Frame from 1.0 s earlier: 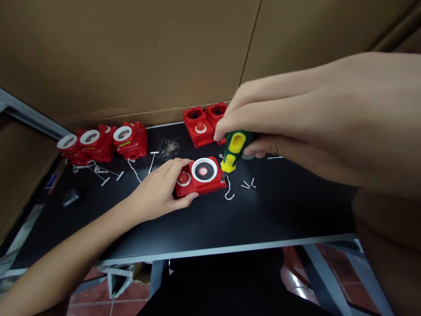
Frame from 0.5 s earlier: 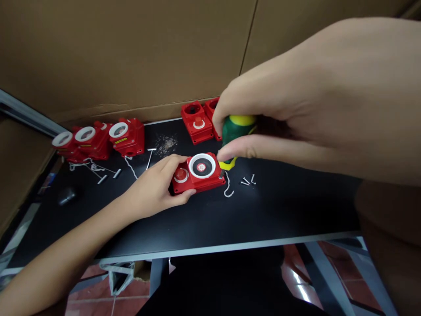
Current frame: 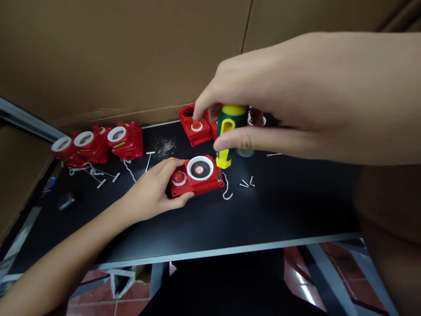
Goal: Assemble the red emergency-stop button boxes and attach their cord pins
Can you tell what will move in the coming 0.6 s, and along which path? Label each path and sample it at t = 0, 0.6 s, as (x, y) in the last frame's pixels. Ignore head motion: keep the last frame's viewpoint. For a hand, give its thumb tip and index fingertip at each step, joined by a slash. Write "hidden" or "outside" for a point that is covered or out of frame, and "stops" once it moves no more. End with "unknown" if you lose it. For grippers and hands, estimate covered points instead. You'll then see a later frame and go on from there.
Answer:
right hand: (222, 140)/(209, 127) (239, 87)/(219, 125)

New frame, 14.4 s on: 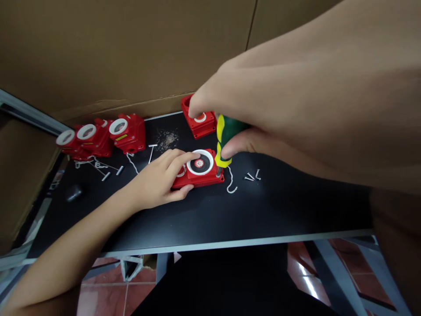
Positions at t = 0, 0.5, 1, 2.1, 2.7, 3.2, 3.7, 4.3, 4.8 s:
green and yellow screwdriver: hidden hidden (228, 142) (277, 157) (276, 163) (283, 157) (282, 157) (288, 157) (274, 153)
small silver screw: (257, 173) (257, 173) (257, 173) (257, 173) (257, 173) (257, 173) (274, 176) (273, 173) (243, 160)
left hand: (189, 184)/(197, 157) (191, 186)/(195, 164) (192, 186)/(198, 162) (193, 183)/(201, 160) (189, 182)/(187, 149) (193, 180)/(187, 151) (196, 182)/(189, 154) (195, 181)/(190, 152) (197, 184)/(194, 153)

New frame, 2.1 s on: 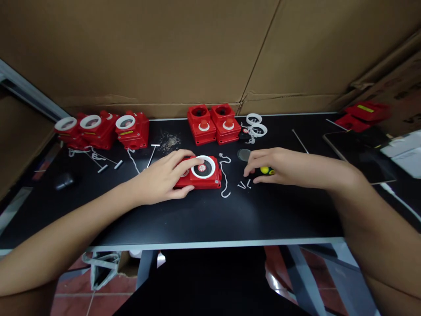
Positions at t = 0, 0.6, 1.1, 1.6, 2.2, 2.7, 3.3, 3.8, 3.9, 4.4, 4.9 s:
green and yellow screwdriver: (266, 170) (265, 175) (270, 171) (270, 171) (274, 171) (264, 166) (257, 176) (259, 179) (264, 176) (303, 137) (252, 144)
red button box with white ring: (198, 173) (198, 170) (200, 170) (201, 171) (203, 171) (203, 174) (205, 180) stops
small silver screw: (249, 183) (249, 183) (249, 183) (263, 186) (262, 184) (239, 168) (230, 173) (228, 174) (228, 174) (227, 174) hidden
left hand: (191, 185)/(201, 164) (186, 184)/(188, 153) (191, 182)/(188, 155) (194, 184)/(189, 158) (193, 183)/(191, 156) (195, 186)/(194, 158) (197, 194)/(194, 165) (195, 194)/(195, 164) stops
right hand: (252, 180)/(245, 180) (250, 181)/(247, 187) (257, 181)/(256, 180) (255, 183)/(258, 181) (259, 184)/(259, 183) (244, 170)/(242, 169) (238, 175)/(236, 177) (236, 182)/(232, 184) (239, 180)/(234, 180) unknown

